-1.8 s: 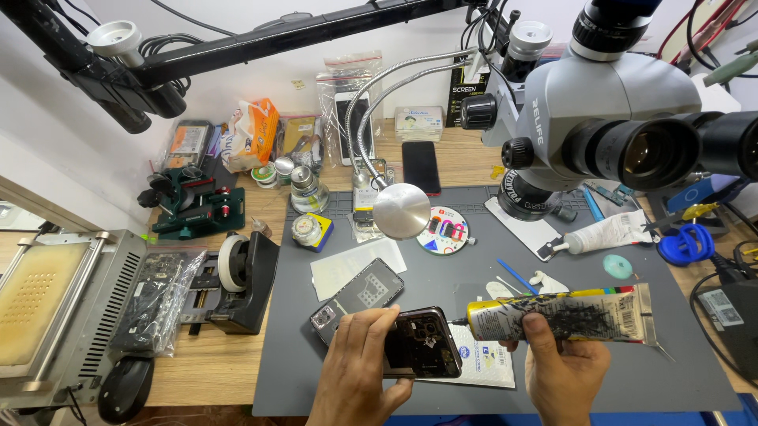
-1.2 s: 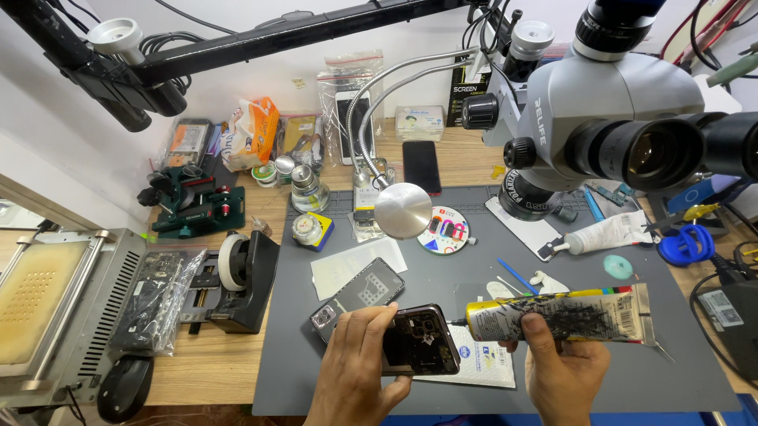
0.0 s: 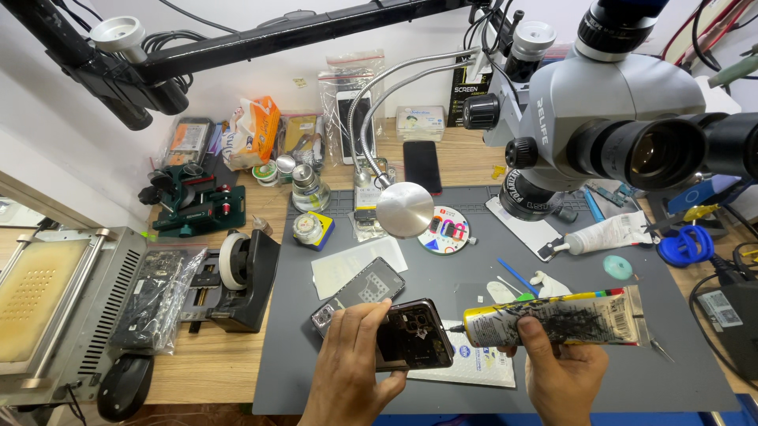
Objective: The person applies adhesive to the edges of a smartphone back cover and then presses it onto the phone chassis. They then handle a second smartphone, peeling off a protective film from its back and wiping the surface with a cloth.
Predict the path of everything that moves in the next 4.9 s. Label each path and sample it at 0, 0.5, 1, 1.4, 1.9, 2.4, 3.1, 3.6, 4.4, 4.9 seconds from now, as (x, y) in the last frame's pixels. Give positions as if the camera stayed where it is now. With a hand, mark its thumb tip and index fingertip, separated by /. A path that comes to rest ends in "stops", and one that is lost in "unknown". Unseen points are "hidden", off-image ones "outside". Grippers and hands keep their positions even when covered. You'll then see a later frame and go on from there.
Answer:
black smartphone with open back: (398, 337) (396, 336) (395, 335) (391, 332) (393, 340) (372, 346) (338, 370) (345, 375) (330, 372) (317, 367)
yellow glue tube: (551, 319) (549, 322) (549, 322) (568, 303) (554, 340) (539, 353) (493, 372) (515, 417) (516, 424) (516, 424)
small glue tube cap: hidden hidden hidden hidden (611, 308) (611, 308) (611, 308) (611, 308) (614, 302) (574, 334)
gray precision screwdriver: hidden hidden hidden (640, 328) (640, 328) (640, 328) (640, 328) (640, 328) (627, 313) (653, 343)
left hand: (399, 375)/(389, 310) (397, 371)/(388, 308) (395, 368)/(386, 308) (401, 362)/(380, 304) (416, 389)/(390, 318) (395, 390)/(360, 327) (365, 419)/(337, 342) outside/(344, 344) (350, 413)/(335, 340) (334, 409)/(321, 335)
right hand: (527, 328)/(530, 330) (526, 329)/(526, 330) (525, 331)/(526, 333) (564, 312)/(580, 286) (596, 334)/(551, 309) (540, 374)/(533, 362) (501, 369)/(503, 344) outside/(529, 411) (615, 314)/(622, 312) (576, 350)/(574, 335)

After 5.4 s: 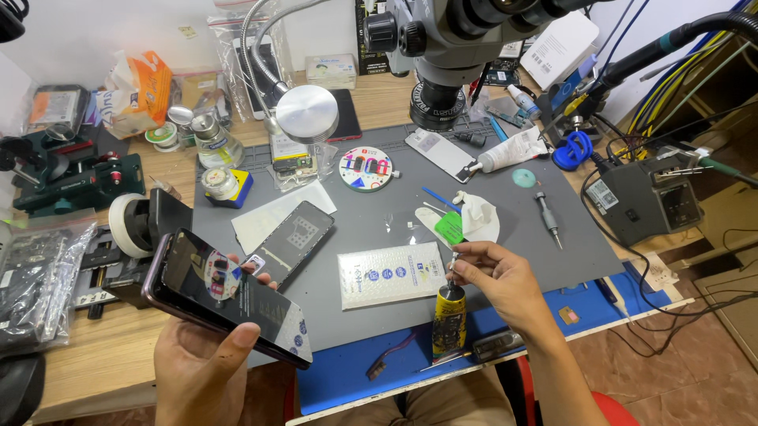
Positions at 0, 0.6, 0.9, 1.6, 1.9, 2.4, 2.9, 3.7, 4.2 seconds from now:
black smartphone with open back: (229, 297) (229, 298) (228, 298) (228, 298) (228, 298) (217, 295) (230, 303) (279, 292) (281, 293)
yellow glue tube: (449, 322) (449, 322) (449, 322) (449, 322) (449, 322) (447, 321) (536, 222) (535, 240) (535, 240)
small glue tube cap: (454, 258) (454, 261) (453, 262) (452, 262) (451, 264) (448, 286) (516, 195) (514, 186) (514, 186)
left hand: (251, 332)/(232, 269) (250, 331)/(232, 267) (250, 331)/(232, 269) (251, 332)/(233, 269) (250, 332)/(233, 269) (237, 324)/(223, 266) (208, 316)/(242, 260) (260, 288)/(298, 262) (264, 294)/(302, 260)
right hand: (458, 274)/(455, 256) (458, 275)/(453, 258) (457, 276)/(453, 258) (455, 275)/(452, 258) (456, 276)/(451, 259) (447, 333)/(447, 281) (517, 230)/(542, 194) (339, 346)/(324, 322) (342, 350)/(326, 329)

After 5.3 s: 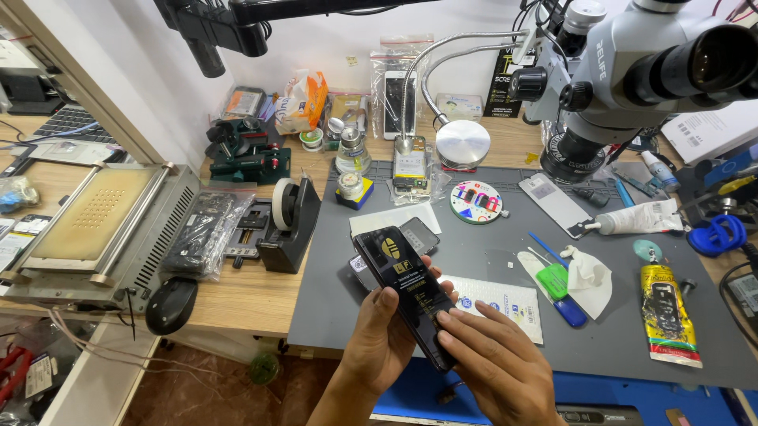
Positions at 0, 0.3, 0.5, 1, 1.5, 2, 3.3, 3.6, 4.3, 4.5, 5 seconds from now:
black smartphone with open back: (409, 296) (409, 298) (414, 300) (420, 300) (418, 313) (434, 305) (535, 339) (611, 339) (586, 337) (592, 337) (597, 342)
white padded packet with blue print: (488, 310) (488, 310) (488, 310) (488, 310) (488, 310) (488, 310) (488, 310) (488, 310) (479, 308) (478, 318) (496, 338)
left hand: (390, 297)/(427, 270) (395, 301)/(431, 270) (399, 298)/(432, 271) (396, 292)/(438, 275) (383, 320)/(443, 282) (416, 313)/(449, 281) (401, 306)/(425, 264) (409, 288)/(451, 277) (437, 338)/(465, 316) (450, 320)/(463, 304) (491, 325)/(475, 334)
right hand: (454, 367)/(442, 341) (457, 371)/(445, 345) (455, 373)/(448, 342) (458, 369)/(446, 340) (458, 392)/(435, 366) (450, 390)/(454, 342) (546, 353)/(620, 357) (646, 350)/(710, 359) (628, 347)/(680, 350) (638, 350)/(684, 354) (635, 353)/(695, 358)

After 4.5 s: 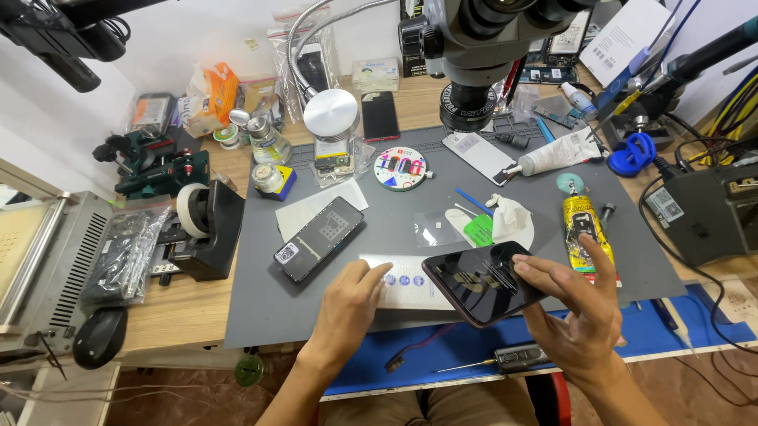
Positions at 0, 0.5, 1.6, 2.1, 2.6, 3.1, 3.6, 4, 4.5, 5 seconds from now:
black smartphone with open back: (486, 283) (487, 287) (406, 344) (375, 320) (366, 313) (370, 318) (363, 308) (361, 300) (364, 299) (368, 302)
white padded packet with blue print: (409, 283) (416, 300) (393, 293) stops
left hand: (380, 291)/(389, 272) (405, 290)/(392, 302) (413, 326)/(428, 286) (365, 288)/(364, 254) (345, 284)/(344, 250) (363, 293)/(353, 251) (358, 277)/(377, 251) (381, 296)/(362, 242) (389, 302)/(364, 247) (387, 296)/(371, 245)
right hand: (535, 286)/(556, 283) (529, 289)/(563, 286) (449, 390)/(435, 378) (412, 312)/(425, 254) (402, 333)/(424, 270) (402, 332)/(424, 271) (402, 313)/(414, 253) (386, 285)/(393, 228) (389, 283)/(399, 225) (394, 280)/(403, 226)

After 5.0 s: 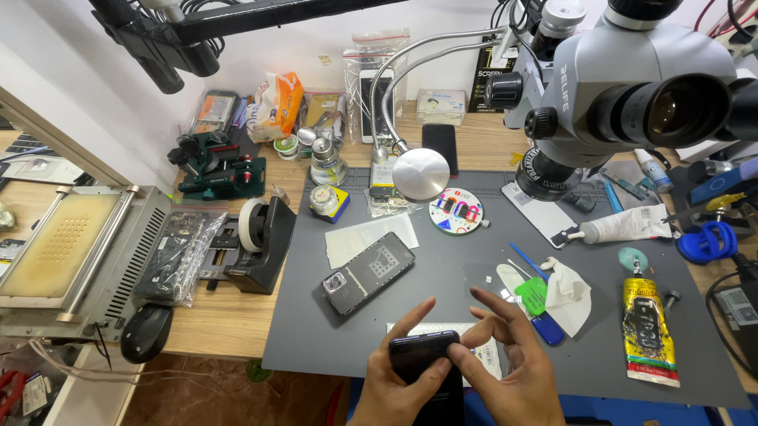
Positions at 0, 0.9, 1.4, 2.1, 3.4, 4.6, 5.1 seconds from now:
black smartphone with open back: (428, 370) (445, 373) (443, 341) (431, 280) (426, 281) (431, 295) (415, 293)
left hand: (448, 368)/(435, 308) (452, 397)/(415, 295) (432, 376)/(397, 258) (449, 294)/(453, 260) (437, 284)/(462, 268) (433, 318)/(461, 288) (428, 319)/(450, 283)
right hand: (457, 353)/(473, 297) (450, 398)/(412, 317) (467, 352)/(460, 277) (469, 300)/(475, 272) (449, 339)/(468, 301) (463, 344)/(492, 273) (453, 347)/(486, 292)

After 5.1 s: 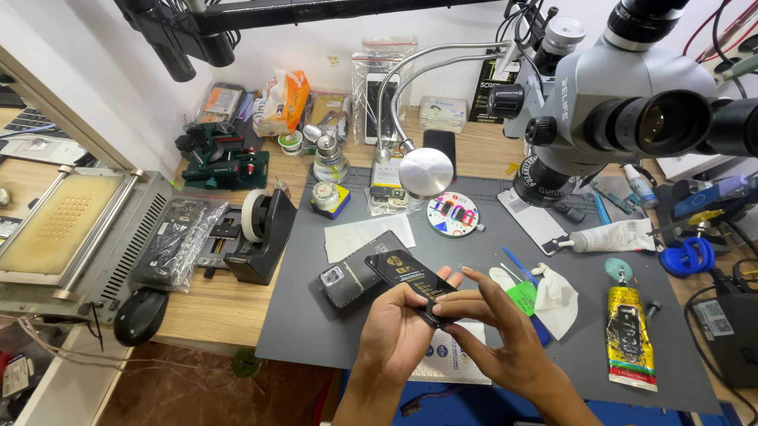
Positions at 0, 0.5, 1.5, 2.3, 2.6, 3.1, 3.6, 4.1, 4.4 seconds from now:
black smartphone with open back: (413, 285) (415, 283) (401, 293) (411, 303) (419, 293) (406, 297) (383, 306) (284, 318) (289, 329)
left hand: (423, 311)/(446, 279) (425, 314)/(443, 276) (427, 321)/(417, 273) (415, 308)/(420, 287) (434, 321)/(427, 294) (425, 321)/(431, 303) (399, 325)/(413, 311) (303, 338)/(312, 341) (303, 350)/(315, 343)
right hand: (448, 337)/(483, 283) (449, 339)/(475, 292) (438, 365)/(435, 344) (457, 349)/(504, 315) (472, 323)/(510, 281) (456, 327)/(473, 293) (434, 334)/(448, 297) (411, 304)/(417, 235) (405, 289)/(381, 223)

